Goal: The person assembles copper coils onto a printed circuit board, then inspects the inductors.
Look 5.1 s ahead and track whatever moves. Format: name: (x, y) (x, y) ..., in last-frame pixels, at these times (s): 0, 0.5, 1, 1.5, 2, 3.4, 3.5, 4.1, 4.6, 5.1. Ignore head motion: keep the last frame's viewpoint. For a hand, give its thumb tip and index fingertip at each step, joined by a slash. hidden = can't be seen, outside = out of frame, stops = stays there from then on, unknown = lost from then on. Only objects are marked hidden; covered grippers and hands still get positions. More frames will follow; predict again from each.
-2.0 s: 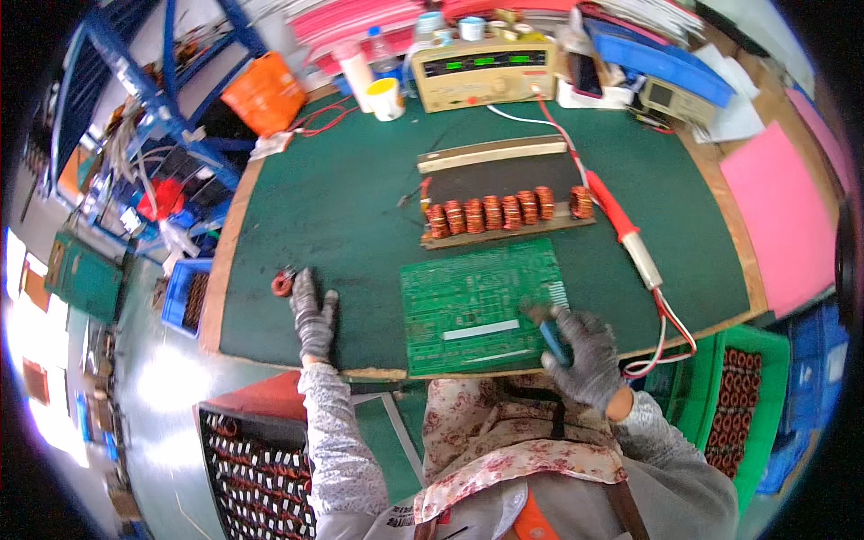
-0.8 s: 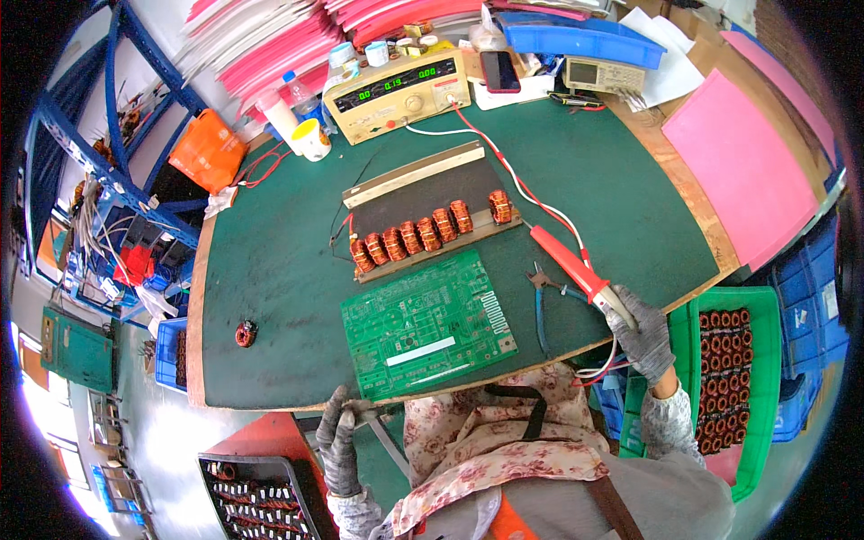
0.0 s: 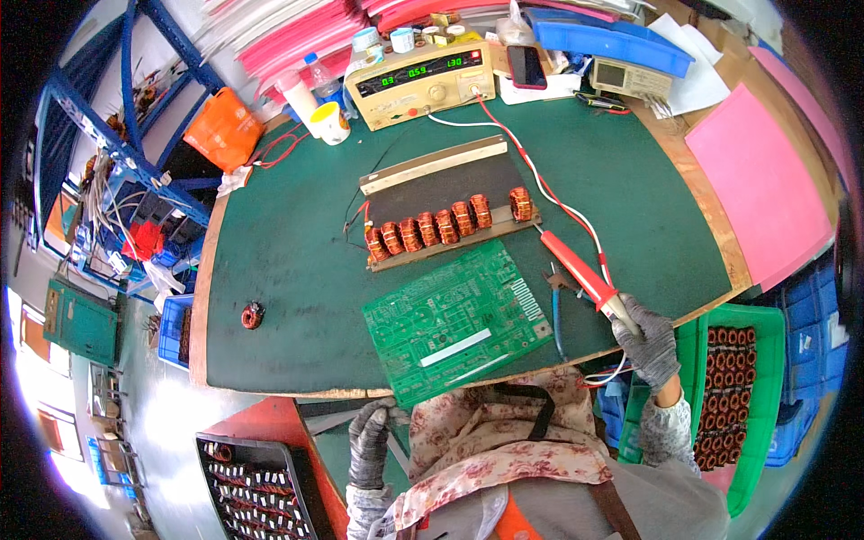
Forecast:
green printed circuit board: (455, 323) (449, 327) (435, 335) (433, 336) (435, 336) (429, 340) (425, 341) (433, 340) stops
red and white test probe: (591, 282) (590, 280) (590, 283) (587, 276) (596, 278) (573, 219) stops
copper toroidal coil: (521, 204) (521, 204) (521, 204) (521, 204) (521, 204) (530, 216) (527, 224) (524, 309) (518, 310) (507, 316)
left hand: (377, 413)/(388, 405) (360, 411)/(388, 395) (373, 371)/(385, 354) (361, 362)/(384, 350) (368, 367)/(385, 355) (336, 361)/(366, 340) (334, 360)/(365, 339) (363, 356)/(384, 337) stops
right hand: (617, 325)/(624, 295) (619, 324)/(624, 295) (618, 326)/(623, 296) (619, 317)/(624, 290) (630, 314)/(633, 295) (518, 226)/(515, 199) (518, 235)/(517, 209) (515, 310)/(516, 294) (511, 314)/(510, 296) (510, 339)/(502, 294)

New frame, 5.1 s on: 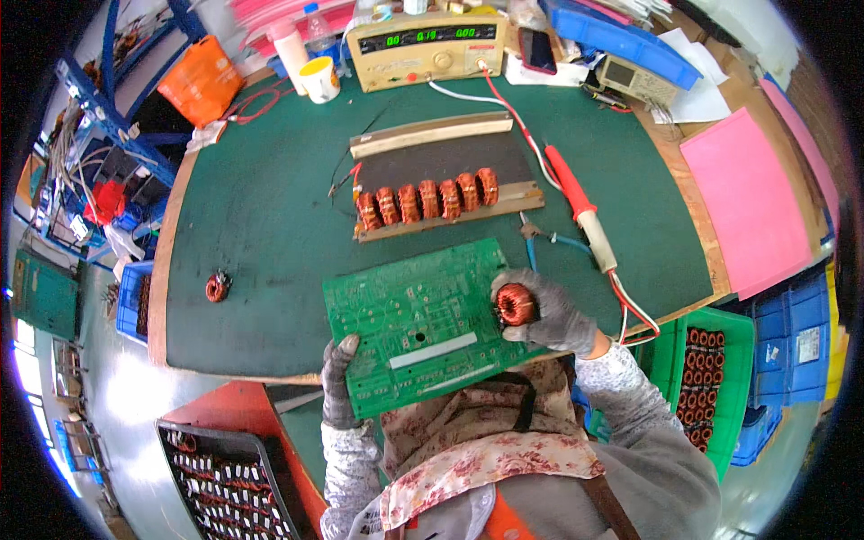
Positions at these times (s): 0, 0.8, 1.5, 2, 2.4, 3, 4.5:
copper toroidal coil: (514, 304) (549, 132) (556, 125) stops
copper toroidal coil: (487, 186) (487, 186) (524, 303) (502, 317) (516, 306) (571, 128) (573, 128)
copper toroidal coil: (468, 190) (468, 190) (468, 190) (468, 190) (468, 190) (468, 190) (498, 314)
right hand: (508, 328)/(503, 279) (532, 155)/(536, 110) (510, 301)/(512, 288) (494, 314)/(495, 291) (508, 331)/(509, 280) (566, 143)/(568, 115) (493, 323)/(488, 294)

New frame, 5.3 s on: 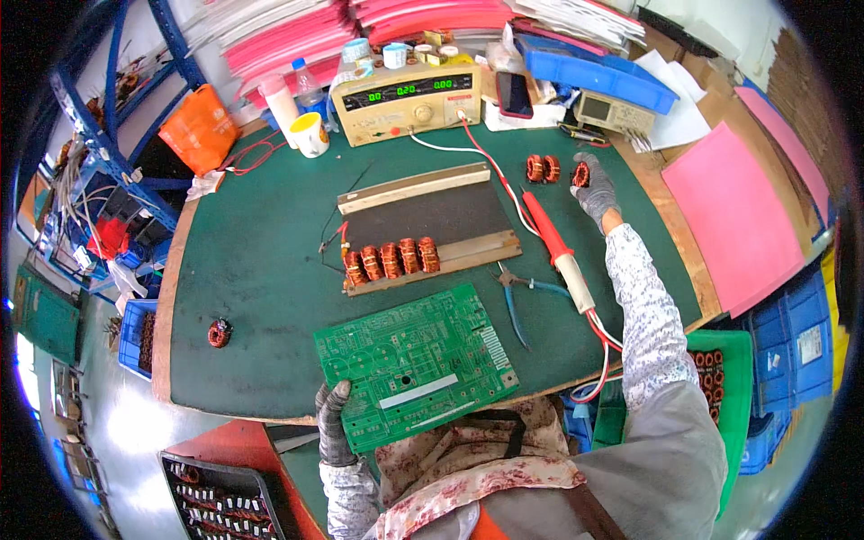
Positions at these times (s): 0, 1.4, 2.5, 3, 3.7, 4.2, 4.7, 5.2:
copper toroidal coil: (428, 254) (501, 336) (559, 251) (577, 171) stops
copper toroidal coil: (409, 255) (409, 255) (409, 255) (409, 255) (415, 252) (494, 339) stops
left hand: (341, 386)/(352, 368) (340, 386)/(354, 366) (339, 386)/(351, 367) (340, 386)/(349, 368) (344, 384)/(353, 366) (309, 381)/(350, 361) stops
right hand: (572, 188)/(577, 156) (488, 340)/(490, 325) (535, 269)/(545, 240) (573, 185)/(576, 155) (412, 277)/(407, 235) (487, 338)/(488, 325) (484, 339)/(486, 327) (482, 345)/(483, 332)

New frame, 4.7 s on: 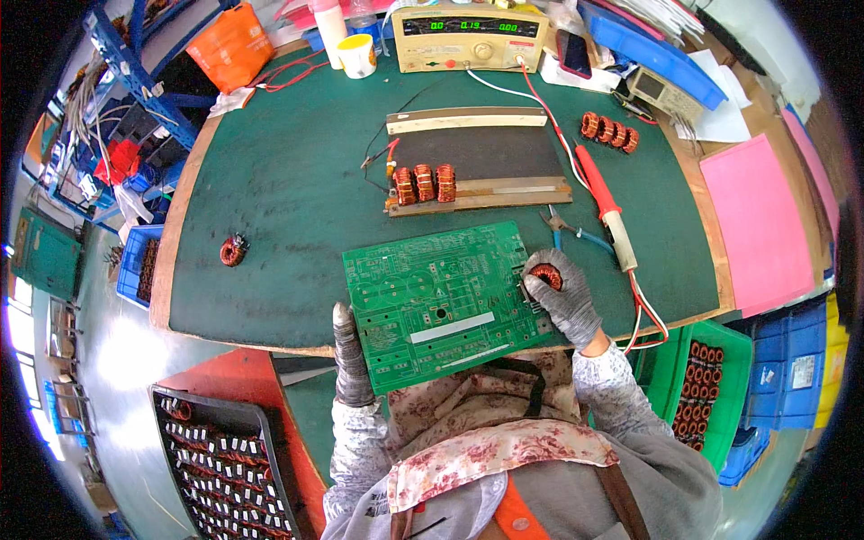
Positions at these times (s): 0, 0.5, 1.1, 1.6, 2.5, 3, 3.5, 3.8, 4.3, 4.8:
copper toroidal coil: (544, 279) (542, 284) (530, 294) (653, 154) (641, 146) stops
copper toroidal coil: (445, 182) (445, 182) (445, 182) (445, 182) (446, 184) (547, 281) (520, 294) (530, 292) (667, 165) (646, 149)
left hand: (331, 307)/(383, 286) (339, 307)/(384, 289) (346, 304)/(381, 287) (350, 308)/(376, 295) (369, 307)/(383, 289) stops
right hand: (529, 282)/(532, 270) (528, 287)/(529, 274) (519, 322)/(524, 271) (640, 162)/(654, 137) (436, 208)/(442, 163) (533, 278)/(534, 266) (511, 299)/(515, 269) (518, 320)/(523, 270) (651, 170)/(665, 149) (636, 160)/(649, 130)

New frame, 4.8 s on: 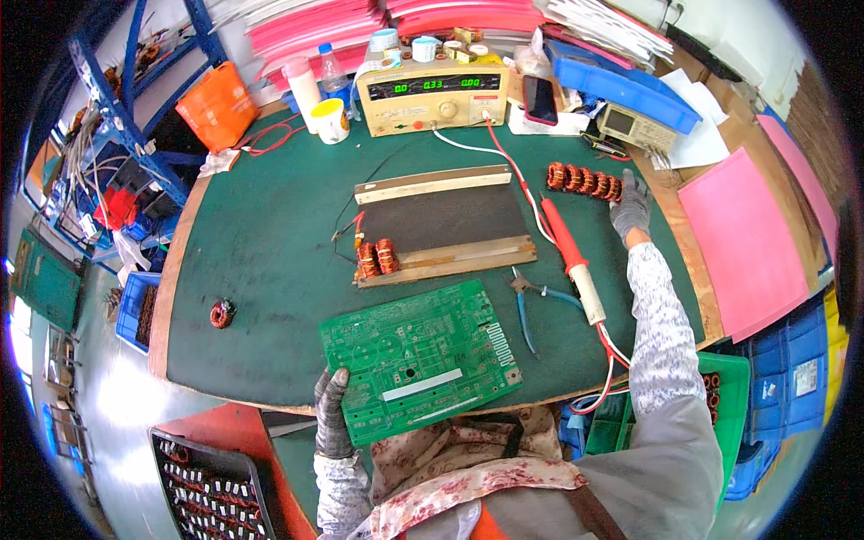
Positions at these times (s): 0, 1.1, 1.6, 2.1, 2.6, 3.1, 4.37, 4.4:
copper toroidal coil: (386, 256) (504, 343) (476, 360) (589, 261) (633, 195) stops
copper toroidal coil: (367, 261) (367, 261) (367, 261) (367, 261) (367, 261) (367, 261) (494, 347) (487, 353)
right hand: (611, 201)/(622, 168) (498, 339)/(499, 327) (476, 363)/(476, 335) (563, 284)/(583, 242) (627, 204)/(633, 180) (517, 231)/(516, 193) (487, 345)/(488, 331) (481, 348)/(482, 333)

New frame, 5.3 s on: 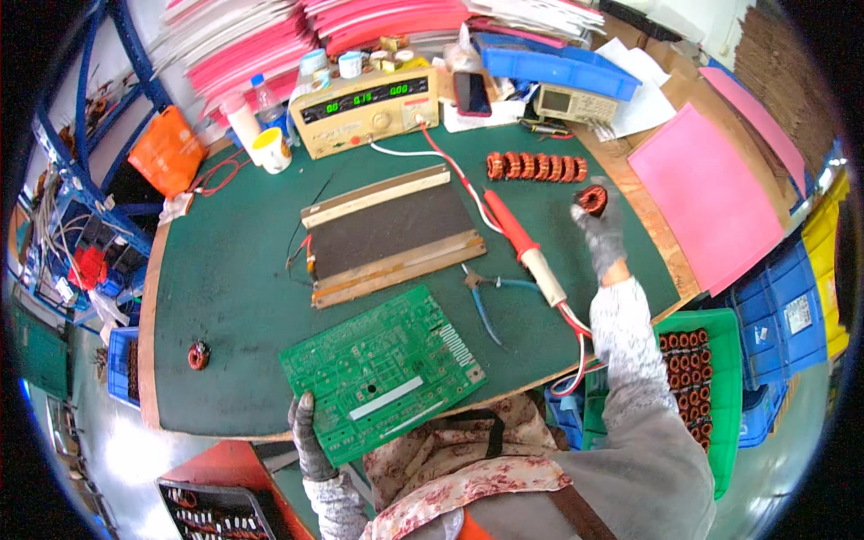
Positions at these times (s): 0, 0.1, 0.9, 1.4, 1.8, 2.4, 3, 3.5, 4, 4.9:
copper toroidal coil: (591, 201) (606, 189) (575, 169) (589, 175) stops
copper toroidal coil with white label: hidden hidden (175, 528) (190, 524) (205, 519) (230, 509) (323, 354) (342, 287) (326, 280) (326, 280)
left hand: (304, 400)/(317, 384) (299, 400)/(309, 381) (284, 485)/(261, 461) (202, 495)/(178, 480) (200, 492)/(185, 478) (262, 503)/(250, 495) (174, 484)/(167, 481) (193, 498)/(165, 486) (192, 499)/(170, 484) (272, 452)/(252, 436)
right hand: (572, 211)/(590, 184) (591, 197)/(606, 172) (559, 234)/(560, 204) (489, 324)/(475, 293) (372, 414)/(357, 388) (279, 494)/(265, 474) (350, 348)/(349, 321) (350, 295)/(327, 255) (374, 312)/(363, 268) (303, 434)/(280, 402)

